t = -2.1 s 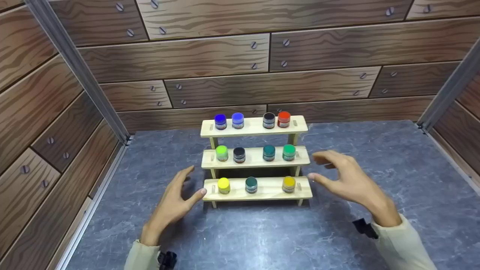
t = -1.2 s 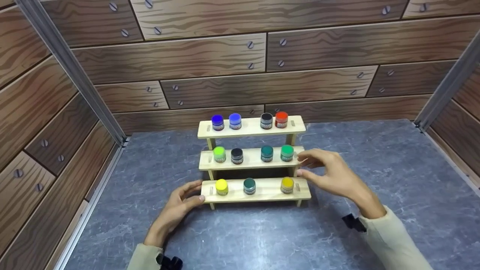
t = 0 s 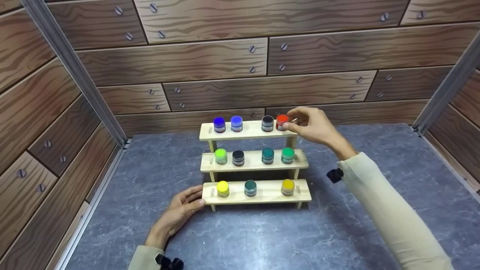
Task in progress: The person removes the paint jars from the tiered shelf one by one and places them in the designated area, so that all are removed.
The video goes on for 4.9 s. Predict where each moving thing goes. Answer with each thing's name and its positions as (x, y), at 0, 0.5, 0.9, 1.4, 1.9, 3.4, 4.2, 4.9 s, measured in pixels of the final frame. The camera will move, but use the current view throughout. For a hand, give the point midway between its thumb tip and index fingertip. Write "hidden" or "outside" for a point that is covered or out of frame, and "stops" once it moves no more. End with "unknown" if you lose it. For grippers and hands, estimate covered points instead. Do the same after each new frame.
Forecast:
red paint jar: (282, 122) (282, 123) (287, 123) (304, 123) (317, 126) (317, 164) stops
right hand: (291, 125) (287, 125) (291, 125) (306, 127) (320, 129) (322, 166) (324, 152) (306, 123)

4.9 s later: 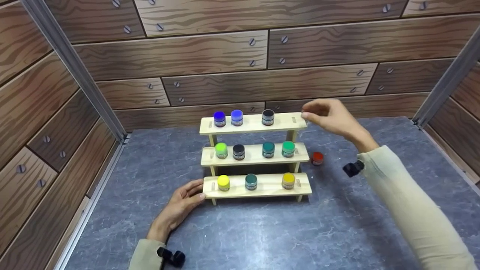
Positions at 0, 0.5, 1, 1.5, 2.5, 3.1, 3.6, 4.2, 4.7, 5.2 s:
black paint jar: (268, 117) (268, 117) (268, 117) (268, 117) (303, 116) (323, 120) (332, 135) (330, 150) (330, 157) (329, 158)
right hand: (307, 117) (286, 117) (274, 119) (274, 119) (308, 119) (327, 123) (335, 138) (334, 152) (333, 159) (332, 160)

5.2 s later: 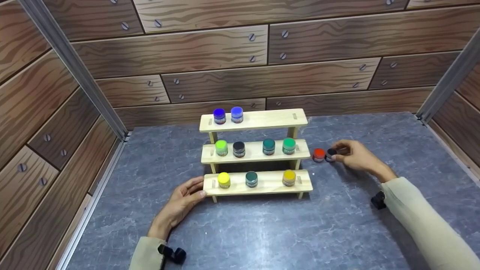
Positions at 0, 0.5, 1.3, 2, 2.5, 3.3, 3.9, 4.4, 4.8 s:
light blue paint jar: (237, 114) (237, 114) (237, 114) (237, 114) (237, 114) (257, 109) (283, 111) (310, 111) (325, 114)
right hand: (334, 157) (339, 132) (299, 108) (251, 111) (242, 116) (261, 113) (287, 114) (311, 115) (327, 119)

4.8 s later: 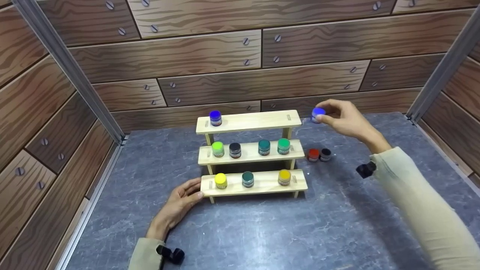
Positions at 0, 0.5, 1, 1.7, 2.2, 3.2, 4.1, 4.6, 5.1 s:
light blue paint jar: (318, 115) (330, 124) (340, 135) (338, 152) stops
right hand: (320, 119) (333, 127) (341, 137) (340, 153) (339, 155) (334, 128) (260, 112) (229, 114) (222, 120)

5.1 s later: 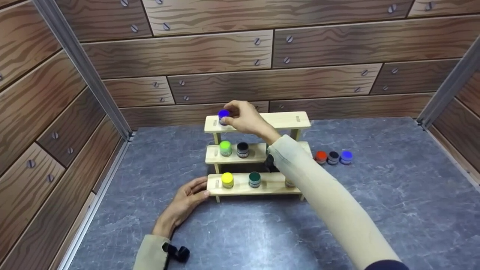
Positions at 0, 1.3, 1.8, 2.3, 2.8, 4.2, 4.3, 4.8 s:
dark blue paint jar: (224, 117) (262, 113) (305, 111) (338, 114) (350, 124) (360, 156) stops
right hand: (230, 119) (266, 117) (310, 116) (342, 118) (353, 127) (362, 157) stops

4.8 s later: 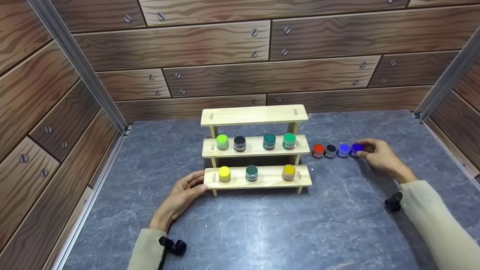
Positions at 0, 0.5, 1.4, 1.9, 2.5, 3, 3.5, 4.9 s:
green paint jar: (289, 141) (289, 141) (289, 141) (289, 141) (290, 140) (305, 139) (320, 145) (321, 162)
right hand: (359, 152) (355, 135) (312, 140) (296, 143) (293, 143) (308, 141) (323, 147) (325, 164)

